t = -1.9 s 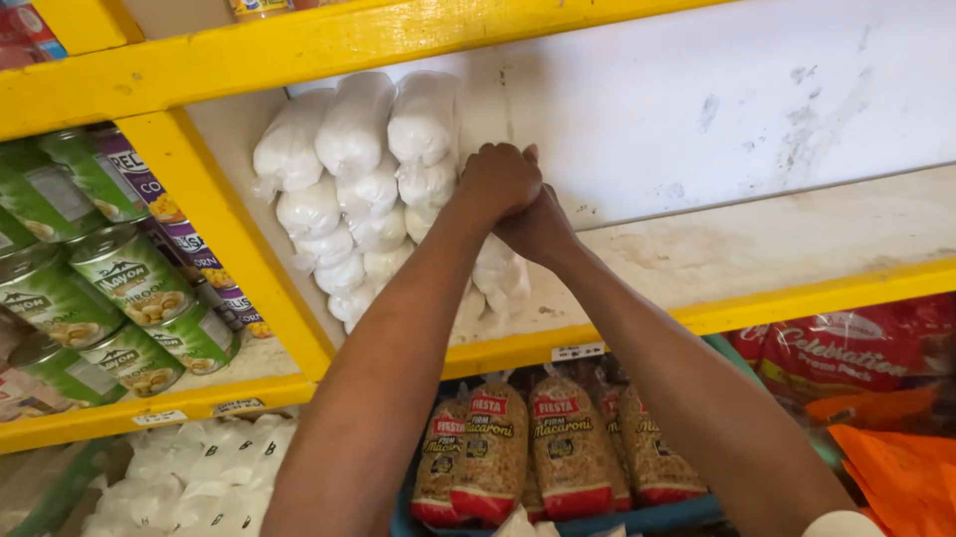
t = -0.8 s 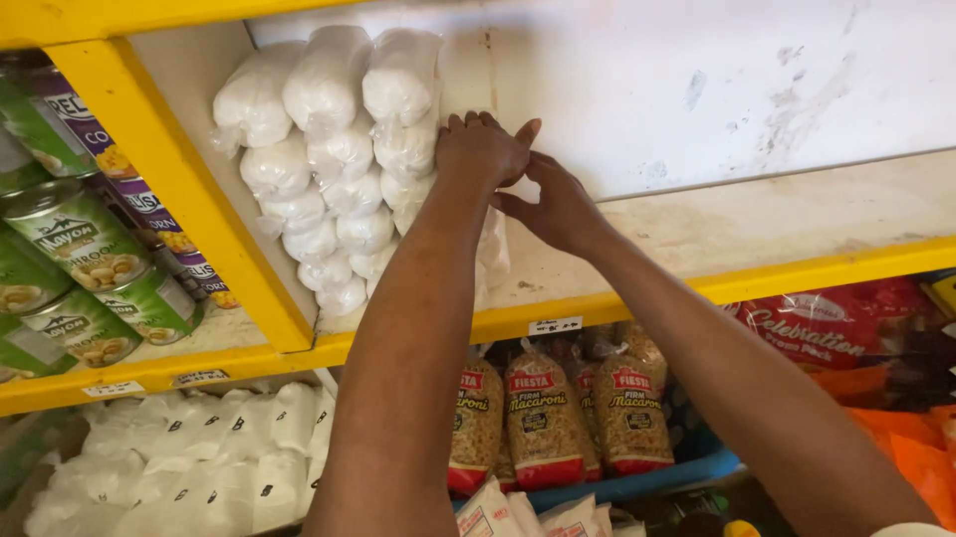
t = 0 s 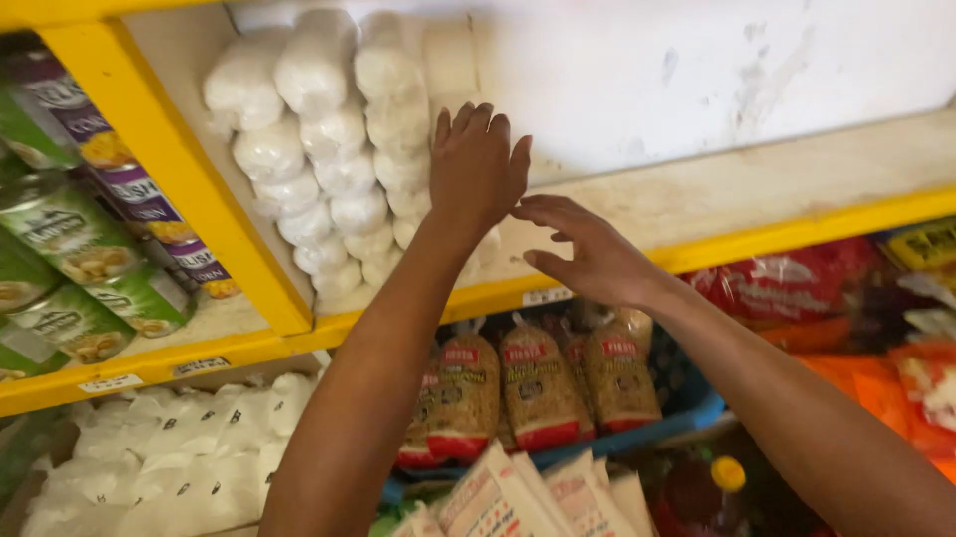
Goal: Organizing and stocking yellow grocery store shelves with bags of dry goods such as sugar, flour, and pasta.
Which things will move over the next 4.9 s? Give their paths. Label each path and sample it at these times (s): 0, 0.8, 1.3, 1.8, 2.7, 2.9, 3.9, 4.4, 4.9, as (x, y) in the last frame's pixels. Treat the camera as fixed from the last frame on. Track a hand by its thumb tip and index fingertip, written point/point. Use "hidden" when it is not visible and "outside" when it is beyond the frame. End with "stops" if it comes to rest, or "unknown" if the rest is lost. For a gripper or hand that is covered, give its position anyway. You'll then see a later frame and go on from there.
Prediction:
left hand: (521, 147)/(496, 137) outside outside outside outside outside outside outside outside
right hand: (527, 260)/(512, 209) (566, 531)/(542, 478) outside/(532, 485) outside/(544, 485) (548, 518)/(543, 466) (543, 521)/(537, 469) outside/(545, 523) outside (522, 530)/(503, 522)

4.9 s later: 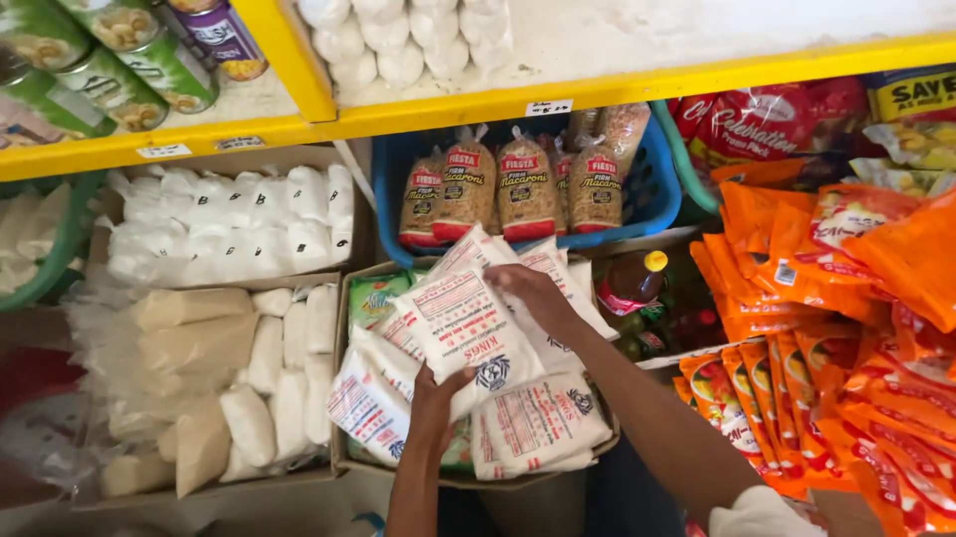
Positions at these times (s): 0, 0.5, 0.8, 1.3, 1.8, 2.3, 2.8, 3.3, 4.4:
white Kings flour bag: (468, 331) (508, 252) (535, 175) (568, 8) outside outside (539, 0) outside (554, 20)
white Kings flour bag: (500, 261) (500, 261) (500, 261) (500, 261) hidden hidden hidden hidden (485, 297)
left hand: (471, 376)/(456, 343) (503, 287)/(493, 257) (524, 214)/(519, 187) (558, 43)/(557, 26) (548, 37)/outside (562, 50)/outside (565, 48)/(563, 0) (562, 54)/outside (499, 318)/(481, 304)
right hand: (502, 283)/(488, 281) (541, 237)/(531, 216) (568, 170)/(566, 147) (596, 4)/outside outside outside (573, 4)/outside (578, 19)/outside (518, 291)/(516, 267)

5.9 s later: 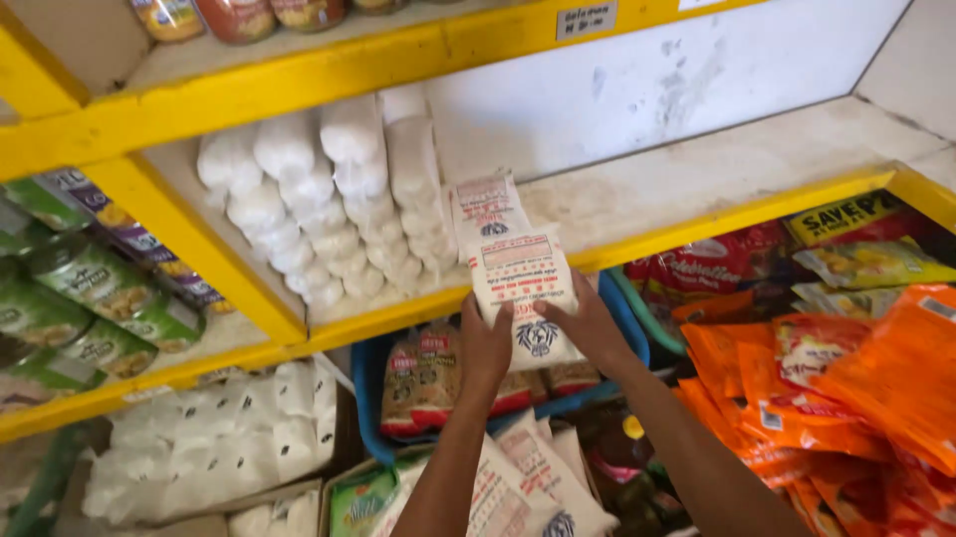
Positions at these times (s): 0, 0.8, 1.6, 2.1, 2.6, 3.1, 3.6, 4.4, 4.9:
white Kings flour bag: (527, 295) (476, 175) (484, 190) (483, 194) (483, 213) (491, 212) stops
white Kings flour bag: (496, 495) (496, 495) (496, 495) (496, 495) (496, 495) (496, 495) (487, 508) (555, 513) (521, 272)
left hand: (507, 303)/(486, 291) (486, 201)/(460, 178) (496, 180)/(474, 162) (490, 251)/(478, 196) (485, 274)/(468, 229) (503, 392)/(485, 356) outside (535, 530)/(529, 504) (506, 284)/(490, 258)
right hand: (534, 307)/(544, 273) (482, 189)/(508, 153) (505, 222)/(518, 176) (513, 243)/(516, 191) (513, 255)/(524, 198) (510, 357)/(518, 312) (515, 532)/(534, 481) (587, 510)/(580, 469) (545, 273)/(547, 258)

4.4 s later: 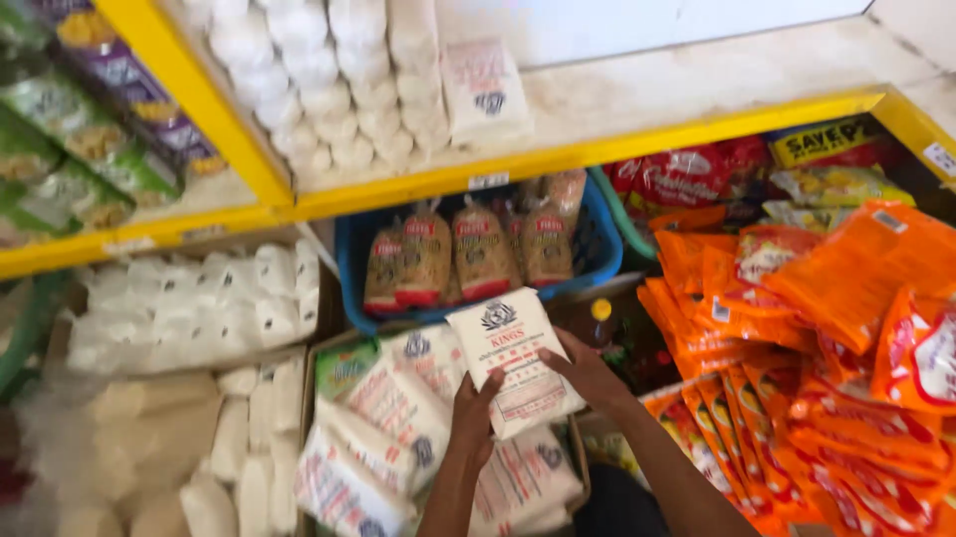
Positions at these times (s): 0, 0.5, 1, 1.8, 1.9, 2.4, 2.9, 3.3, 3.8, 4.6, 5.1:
white Kings flour bag: (515, 361) (503, 142) (464, 54) (457, 36) (459, 35) (461, 45) (478, 69) stops
white Kings flour bag: (500, 328) (500, 328) (500, 328) (500, 328) (500, 328) (500, 328) (500, 328) (500, 328) (510, 360) (518, 373) (526, 252)
left hand: (496, 370)/(493, 354) (486, 144)/(473, 123) (477, 85)/(444, 49) (482, 95)/(456, 44) (483, 95)/(455, 46) (474, 110)/(444, 67) (478, 154)/(458, 129) (479, 312)/(456, 293) (496, 399)/(488, 395) (506, 389)/(504, 383) (518, 270)/(506, 254)
right hand: (543, 352)/(541, 326) (524, 132)/(529, 124) (479, 62)/(498, 38) (467, 56)/(467, 23) (470, 69)/(468, 35) (484, 87)/(477, 55) (480, 131)/(474, 102) (484, 292)/(477, 263) (533, 387)/(545, 369) (543, 378)/(535, 376) (549, 265)/(546, 256)

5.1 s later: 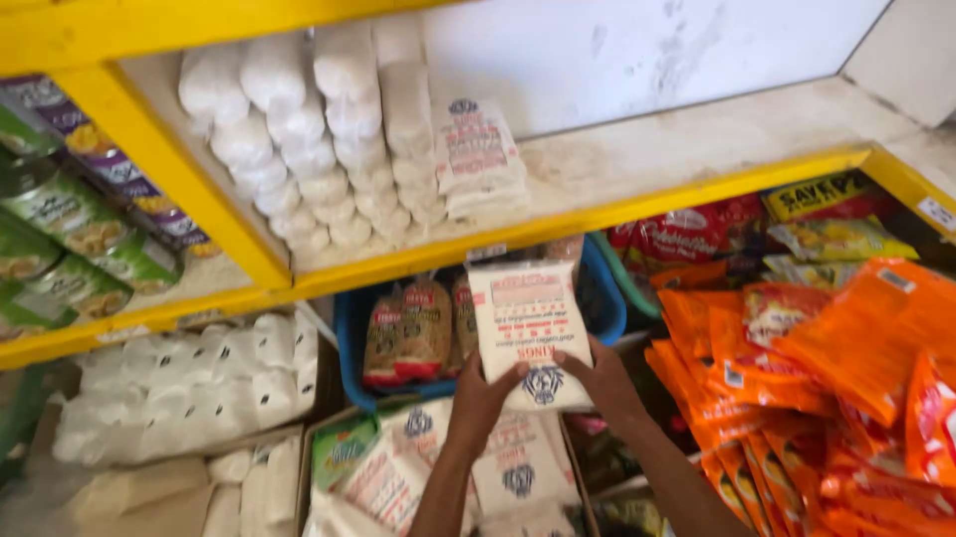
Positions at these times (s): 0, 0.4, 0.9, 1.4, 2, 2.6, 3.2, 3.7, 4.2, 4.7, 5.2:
white Kings flour bag: (530, 333) (485, 118) (462, 100) (467, 97) (468, 103) (466, 121) stops
white Kings flour bag: (391, 485) (391, 485) (391, 485) (391, 485) (391, 485) (391, 485) (391, 485) (397, 493) (420, 504) (477, 510) (482, 536)
left hand: (524, 363)/(509, 340) (481, 146)/(457, 130) (475, 152)/(454, 110) (479, 152)/(454, 110) (463, 157)/(447, 116) (431, 301)/(411, 280) outside/(409, 531) outside outside outside outside
right hand: (557, 354)/(552, 340) (509, 136)/(539, 104) (480, 116)/(499, 83) (470, 127)/(476, 79) (469, 128)/(464, 93) (456, 215)/(450, 190) (440, 475)/(436, 456) (430, 534)/(447, 505) outside (532, 527)/(534, 525) outside/(521, 511)

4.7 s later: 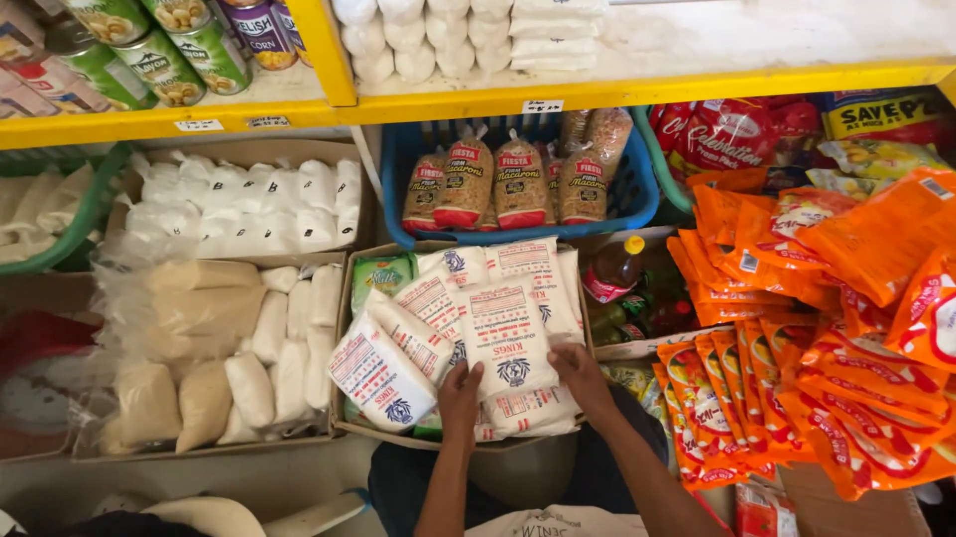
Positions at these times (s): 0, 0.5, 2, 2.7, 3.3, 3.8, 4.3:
white Kings flour bag: (505, 337) (509, 352) outside outside outside outside outside
left hand: (475, 366)/(470, 362) (507, 362)/(504, 361) outside outside outside outside (532, 150)/(525, 123)
right hand: (551, 356)/(552, 358) (541, 358)/(544, 342) outside outside outside outside (554, 139)/(552, 116)

